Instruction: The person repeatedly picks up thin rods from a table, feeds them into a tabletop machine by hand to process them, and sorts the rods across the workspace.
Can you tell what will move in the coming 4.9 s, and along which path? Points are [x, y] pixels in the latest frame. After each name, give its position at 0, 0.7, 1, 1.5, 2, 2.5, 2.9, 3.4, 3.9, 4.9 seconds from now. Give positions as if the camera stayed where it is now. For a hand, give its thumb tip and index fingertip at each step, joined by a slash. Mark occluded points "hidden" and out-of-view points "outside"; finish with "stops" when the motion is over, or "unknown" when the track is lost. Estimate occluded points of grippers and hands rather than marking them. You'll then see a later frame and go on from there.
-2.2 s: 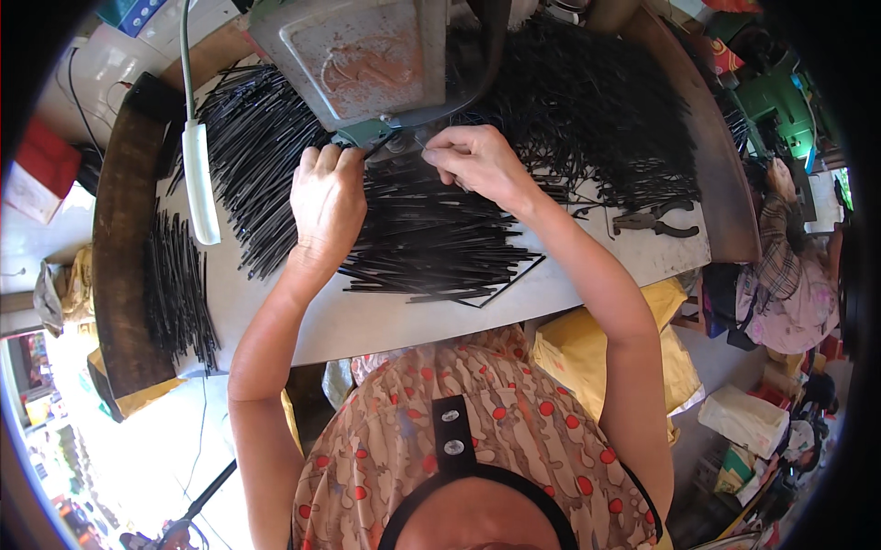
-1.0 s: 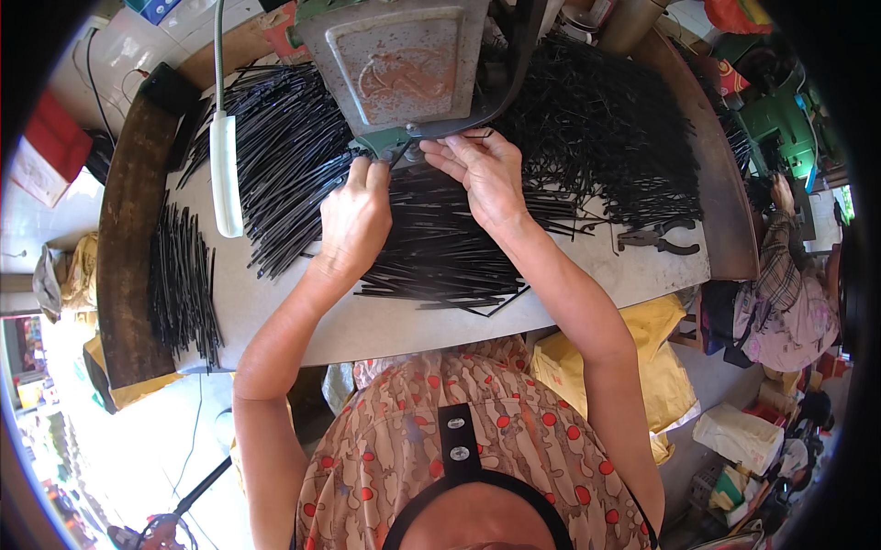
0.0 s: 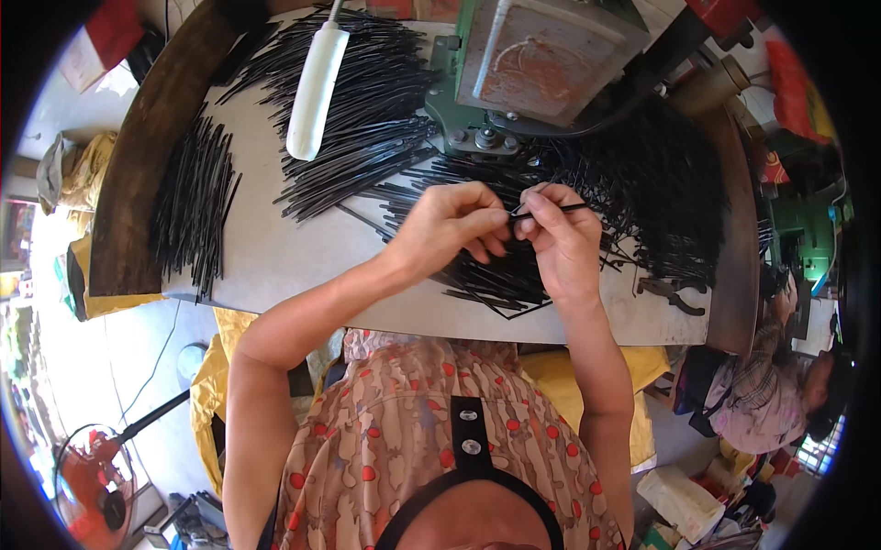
black folding rod assembly: [530, 213] [461, 136] [466, 132] [468, 135] [451, 139] [451, 170] [485, 136] [481, 126] stops
left hand: [503, 213]/[497, 217] [442, 143]/[450, 128] [445, 143]/[449, 131] [445, 147]/[449, 138] [420, 155]/[412, 159] [425, 184]/[427, 159] [448, 123]/[454, 143] [448, 108]/[454, 120] stops
right hand: [539, 194]/[534, 194] [507, 149]/[508, 170] [503, 143]/[504, 165] [499, 143]/[500, 166] [496, 141]/[493, 163] [494, 158]/[474, 158] [542, 138]/[530, 140] [544, 136]/[530, 136] stops

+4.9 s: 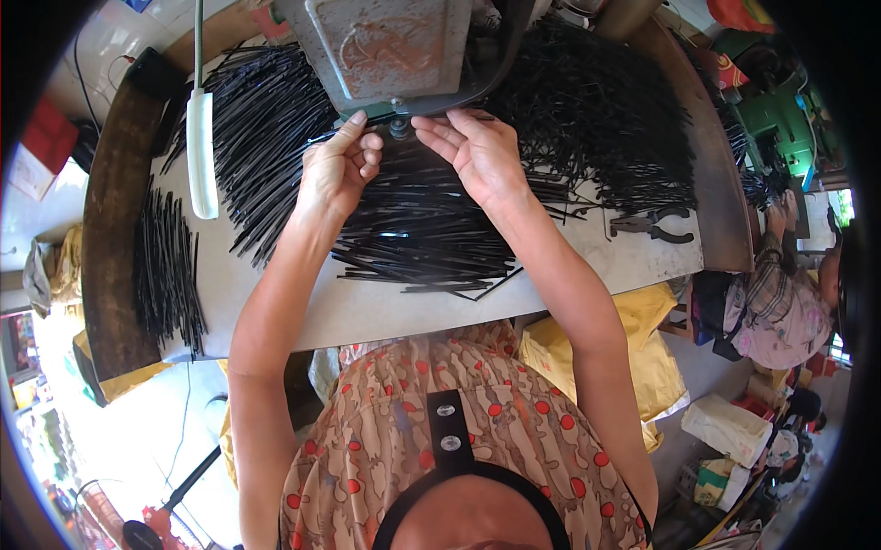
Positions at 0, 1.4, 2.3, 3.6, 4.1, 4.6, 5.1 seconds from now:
black folding rod assembly: [394, 118] [384, 124] [366, 208] [368, 210] [369, 209] [377, 202] [371, 197]
thin black wire rod: hidden hidden hidden [481, 213] [449, 228] [430, 225] [396, 222]
left hand: [359, 114]/[369, 125] [356, 125]/[362, 127] [383, 153]/[388, 146] [388, 157]/[393, 127] [392, 152]/[378, 149] [396, 140]/[380, 139] [393, 140]/[373, 138]
right hand: [456, 105]/[443, 110] [447, 117]/[440, 117] [533, 158]/[527, 144] [410, 129]/[404, 135] [412, 139]/[409, 152] [404, 134]/[403, 149] [481, 134]/[475, 138]

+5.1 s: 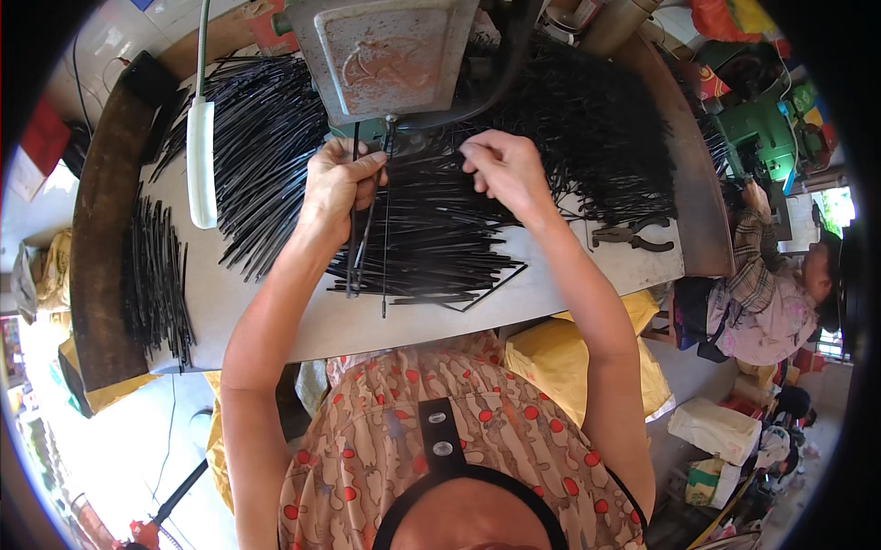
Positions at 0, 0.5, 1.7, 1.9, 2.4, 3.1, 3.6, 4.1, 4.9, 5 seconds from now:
black channel rod: hidden hidden [385, 174] [375, 161] [370, 143] [377, 145] [419, 175] [424, 143] [437, 130] [439, 128]
black metal rod: hidden hidden hidden hidden hidden hidden hidden [325, 177] [370, 145] [372, 144]
left hand: [383, 153]/[364, 151] [198, 232]/[185, 206] [365, 191]/[369, 184] [358, 184]/[361, 182] [363, 169]/[363, 135] [365, 162]/[373, 145] [398, 196]/[396, 187] [311, 180]/[312, 172] [357, 161]/[362, 145] [359, 159]/[362, 144]
right hand: [468, 148]/[462, 152] [521, 167]/[514, 155] [439, 164]/[435, 163] [424, 161]/[421, 163] [409, 151]/[405, 155] [408, 142]/[402, 143] [409, 146]/[402, 158] [438, 133]/[431, 138] [431, 125]/[422, 123] [431, 125]/[422, 122]

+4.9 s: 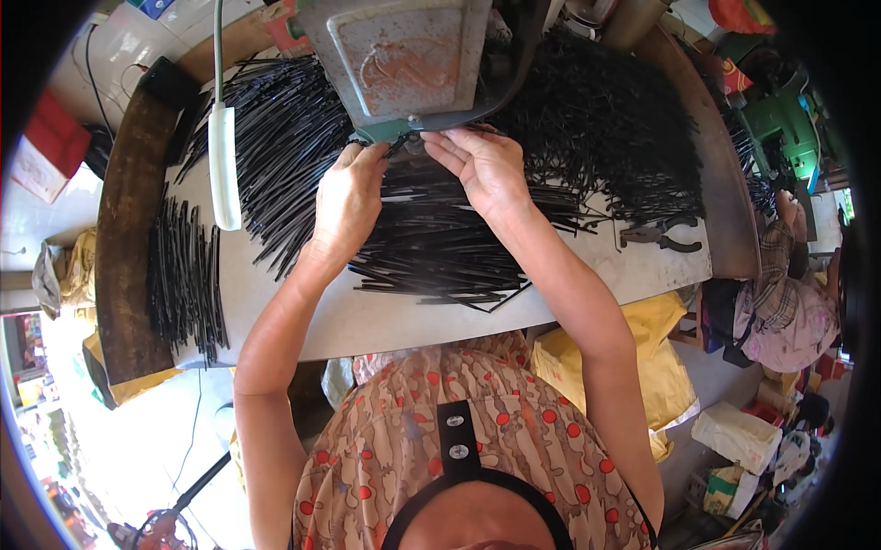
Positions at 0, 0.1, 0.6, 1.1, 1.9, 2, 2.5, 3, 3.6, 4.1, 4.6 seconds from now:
black channel rod: [461, 129] [464, 128] [468, 127] [407, 214] [412, 129] [411, 130] [414, 130] [411, 130] [398, 150] [385, 216] [379, 221]
black metal rod: [394, 146] [396, 145] [390, 144] [389, 245] [378, 137] [377, 138] [383, 139] [382, 143] hidden hidden hidden
left hand: [382, 162]/[386, 146] [383, 160]/[386, 145] [372, 169]/[378, 150] [406, 218]/[403, 231] [371, 130]/[385, 141] [369, 130]/[384, 140] [376, 133]/[389, 146] [377, 138]/[392, 149] [368, 140]/[380, 149] [379, 154]/[380, 152] [398, 173]/[397, 166]
right hand: [455, 125]/[446, 122] [455, 125]/[445, 121] [464, 128]/[458, 127] [412, 189]/[414, 192] [474, 120]/[460, 125] [474, 122]/[461, 126] [471, 121]/[462, 125] [471, 120]/[463, 126] [515, 161]/[505, 162] [614, 224]/[609, 208] [574, 178]/[564, 161]

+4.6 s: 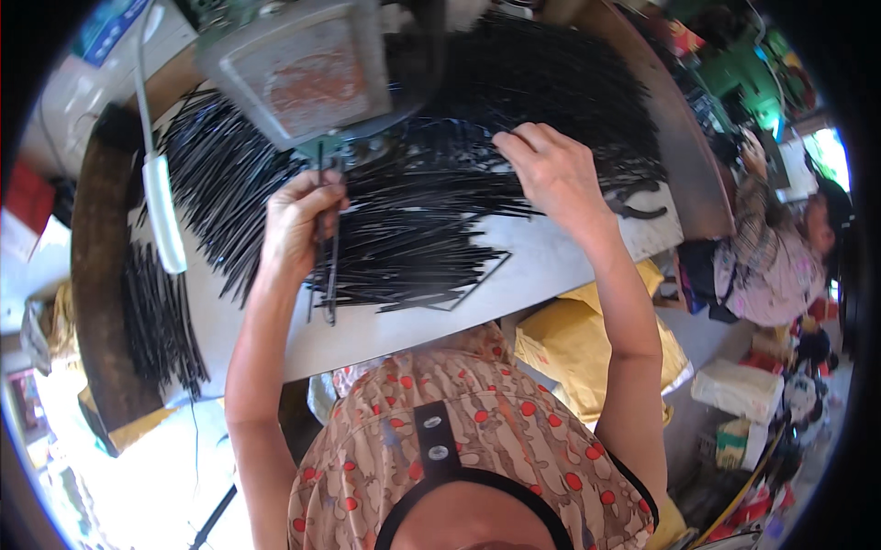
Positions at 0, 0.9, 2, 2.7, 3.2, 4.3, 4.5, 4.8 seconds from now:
black channel rod: [328, 236] [323, 238] [324, 239] [331, 229] [326, 228] [200, 313] stops
thin black wire rod: hidden [443, 213] [420, 244] [392, 246] [359, 247] hidden hidden hidden
left hand: [339, 186]/[337, 179] [345, 187]/[343, 158] [343, 182]/[332, 186] [347, 172]/[332, 178] [344, 171]/[331, 178] [341, 220]/[354, 206] [338, 217]/[347, 206] [342, 209]/[343, 203]
right hand: [517, 162]/[504, 146] [364, 148]/[363, 161] [366, 160]/[365, 174] [354, 157]/[354, 171] [386, 151]/[384, 161] [482, 161]/[458, 146] [476, 148]/[464, 139] [506, 100]/[505, 96]

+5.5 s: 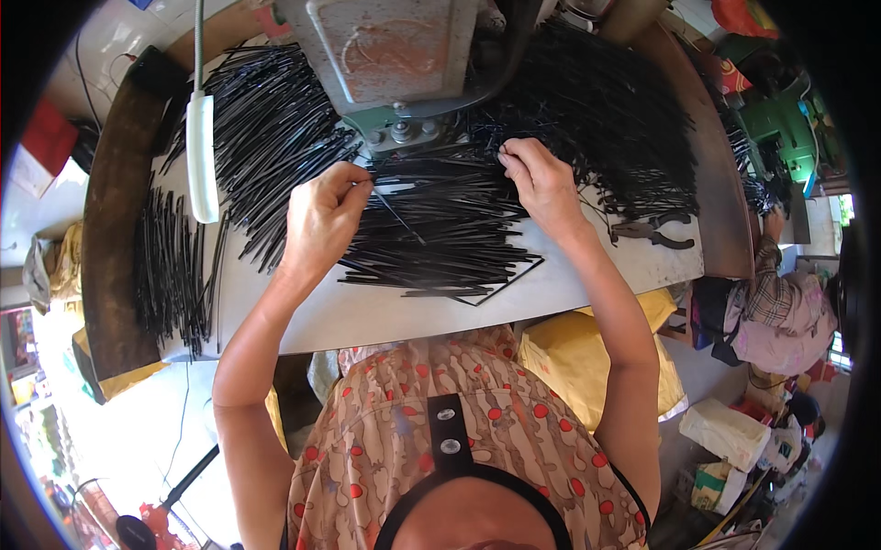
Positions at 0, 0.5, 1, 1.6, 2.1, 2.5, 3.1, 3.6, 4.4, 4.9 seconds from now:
black channel rod: [385, 181] [372, 167] [382, 138] [381, 137] [426, 171] [441, 125] [460, 121] [460, 120] [433, 136] [405, 176]
black metal rod: hidden hidden hidden hidden hidden hidden [379, 139] [382, 133] [346, 171] [385, 200]
left hand: [366, 186]/[363, 184] [368, 200]/[372, 192] [362, 160]/[368, 147] [362, 155]/[368, 139] [422, 204]/[413, 191] [321, 172]/[323, 165] [373, 149]/[372, 138] [377, 142]/[380, 130] [341, 183]/[338, 201] [390, 202]/[389, 211]
right hand: [505, 156]/[507, 149] [425, 154]/[419, 154] [423, 138]/[413, 142] [417, 135]/[411, 140] [411, 135]/[404, 148] [444, 124]/[436, 132] [444, 117]/[437, 117] [445, 113]/[437, 111] [442, 143]/[438, 148] [411, 153]/[404, 165]

